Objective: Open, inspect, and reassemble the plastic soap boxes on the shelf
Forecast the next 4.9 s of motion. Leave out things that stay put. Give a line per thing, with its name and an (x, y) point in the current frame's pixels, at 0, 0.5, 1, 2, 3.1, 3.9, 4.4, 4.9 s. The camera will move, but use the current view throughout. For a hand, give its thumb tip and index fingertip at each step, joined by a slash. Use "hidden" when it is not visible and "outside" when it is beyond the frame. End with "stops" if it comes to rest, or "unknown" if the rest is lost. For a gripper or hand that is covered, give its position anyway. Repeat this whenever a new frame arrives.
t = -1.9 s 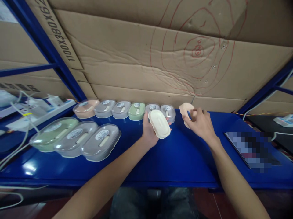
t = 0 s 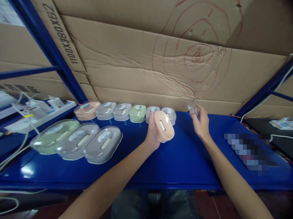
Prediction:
peach soap box: (164, 126) (163, 127) (163, 127) (170, 123) (152, 142) (134, 140) (128, 146) (136, 139)
clear lid with sticker: (193, 111) (165, 124) (165, 124) (171, 122) (151, 140) (134, 138) (128, 144) (135, 137)
gray soap box: (77, 141) (77, 141) (77, 141) (77, 141) (77, 141) (77, 141) (77, 141) (84, 143)
left hand: (153, 109)/(164, 114) (154, 113)/(169, 117) (157, 113)/(168, 117) (170, 116)/(167, 115) (153, 143)/(158, 132) (134, 156)/(144, 136) (117, 150)/(117, 128) (80, 147)/(83, 133)
right hand: (190, 113)/(194, 106) (163, 132)/(167, 114) (163, 133)/(168, 113) (174, 121)/(172, 121) (163, 130)/(160, 132) (167, 129)/(166, 126) (164, 132)/(164, 125) (107, 179)/(104, 147)

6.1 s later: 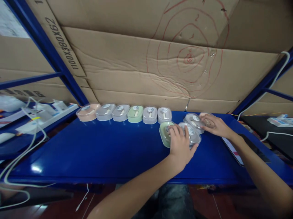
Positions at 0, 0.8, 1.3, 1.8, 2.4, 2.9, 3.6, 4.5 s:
peach soap box: (207, 120) (223, 118) (224, 117) (225, 116) (222, 118) stops
clear lid with sticker: (207, 119) hidden hidden hidden (222, 116) stops
green soap box: (167, 133) (184, 118) (184, 114) stops
gray soap box: (190, 133) (201, 120) (200, 116) (199, 115) stops
gray soap box: (194, 122) (212, 117) (212, 117) (213, 117) (210, 117) stops
gray soap box: (165, 115) (165, 115) (165, 115) (165, 115) (165, 115) (169, 124) (159, 126) (152, 122)
clear lid with sticker: (165, 113) (165, 113) (165, 113) (165, 113) (164, 113) (169, 123) (161, 124) (169, 122)
left hand: (198, 145)/(186, 126) (205, 126)/(199, 116) (203, 121)/(199, 112) (206, 121)/(202, 110) (148, 116)/(151, 110) (152, 115)/(153, 118) (148, 112)/(163, 115) (142, 110)/(153, 111)
right hand: (200, 125)/(201, 123) (215, 119)/(215, 115) unknown

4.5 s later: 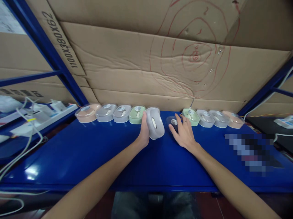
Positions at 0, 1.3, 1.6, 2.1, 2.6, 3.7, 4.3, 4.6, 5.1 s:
gray soap box: (155, 123) (169, 125) (162, 128) (161, 130) (155, 125) (160, 129) (159, 128) (159, 123) (162, 121)
clear lid with sticker: (173, 123) hidden (178, 125) (178, 125) (172, 123) (160, 127) (162, 127) (160, 122) (162, 119)
left hand: (144, 111)/(156, 111) (145, 112)/(164, 116) (151, 113)/(167, 118) (153, 114)/(168, 121) (145, 110)/(159, 115) unknown
right hand: (169, 126)/(174, 114) (167, 128)/(173, 112) (161, 131)/(168, 114) (158, 136)/(165, 116) (168, 127)/(174, 115) (161, 135)/(166, 116) (157, 141)/(167, 117) (167, 127)/(168, 114) (170, 123)/(168, 124)

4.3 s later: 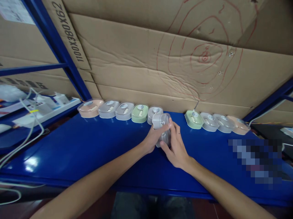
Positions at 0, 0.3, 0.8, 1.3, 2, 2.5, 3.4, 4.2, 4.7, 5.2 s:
gray soap box: (162, 129) (163, 124) (165, 121) (171, 121) (176, 124) (181, 118) stops
clear lid with sticker: (165, 128) (164, 123) (165, 120) (170, 119) (175, 121) (180, 116) stops
gray soap box: (155, 113) (155, 113) (155, 113) (155, 113) (155, 113) (155, 113) (167, 125) (165, 131) (170, 123) (170, 124)
clear lid with sticker: (155, 111) (155, 111) (155, 111) (155, 111) (155, 111) (155, 111) (165, 122) (165, 130) (173, 121) (166, 126)
left hand: (171, 122)/(170, 121) (166, 118)/(164, 115) (165, 114)/(164, 116) (172, 123)/(168, 117) (171, 132)/(177, 123) (175, 124)/(182, 119) (165, 119)/(167, 113) (155, 114)/(157, 116) (169, 124)/(162, 110) unknown
right hand: (159, 142)/(170, 118) (171, 128)/(172, 115) (173, 124)/(171, 126) (174, 123)/(177, 126) (181, 121)/(185, 128) (206, 111)/(198, 121) (170, 130)/(172, 123) (162, 138)/(166, 123) (172, 127)/(173, 117) (166, 134)/(168, 120)

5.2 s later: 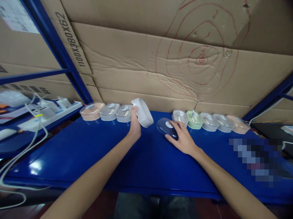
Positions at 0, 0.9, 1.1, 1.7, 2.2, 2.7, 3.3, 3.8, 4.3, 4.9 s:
gray soap box: (169, 125) (168, 126) (176, 121) (175, 122) (167, 124) (165, 127) (165, 128) (156, 123) (154, 121) (151, 119)
clear lid with sticker: (167, 127) (168, 135) (168, 135) (168, 135) hidden hidden hidden (169, 133) (166, 134) (172, 122)
cream soap tray: hidden hidden (161, 122) (153, 120) (156, 125) hidden hidden hidden hidden hidden
right hand: (166, 135)/(168, 121) (168, 134)/(169, 119) (181, 122)/(173, 117) (178, 125)/(172, 118) (164, 134)/(171, 117) (160, 138)/(170, 120) (160, 140)/(171, 122) (168, 133)/(172, 120) (164, 140)/(167, 130) (171, 128)/(176, 120)

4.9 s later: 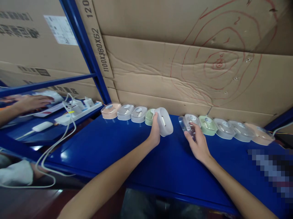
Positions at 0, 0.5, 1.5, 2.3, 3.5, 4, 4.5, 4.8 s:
gray soap box: (163, 122) (179, 132) (174, 132) (172, 128) (178, 133) (178, 135) (175, 127) (177, 121)
clear lid with sticker: (185, 126) (184, 129) (178, 131) (174, 127) (179, 130) (179, 132) (176, 124) (178, 118)
left hand: (157, 112)/(164, 113) (177, 121)/(178, 121) (174, 119)/(181, 123) (175, 119)/(176, 124) (179, 128)/(174, 134) (179, 134)/(173, 126) (177, 135)/(180, 127) (177, 128)/(182, 122)
right hand: (184, 132)/(188, 124) (184, 136)/(186, 121) (179, 138)/(183, 121) (181, 132)/(181, 132) (181, 131)/(186, 145) (187, 129)/(188, 142) (201, 122)/(194, 137) (198, 123)/(193, 137)

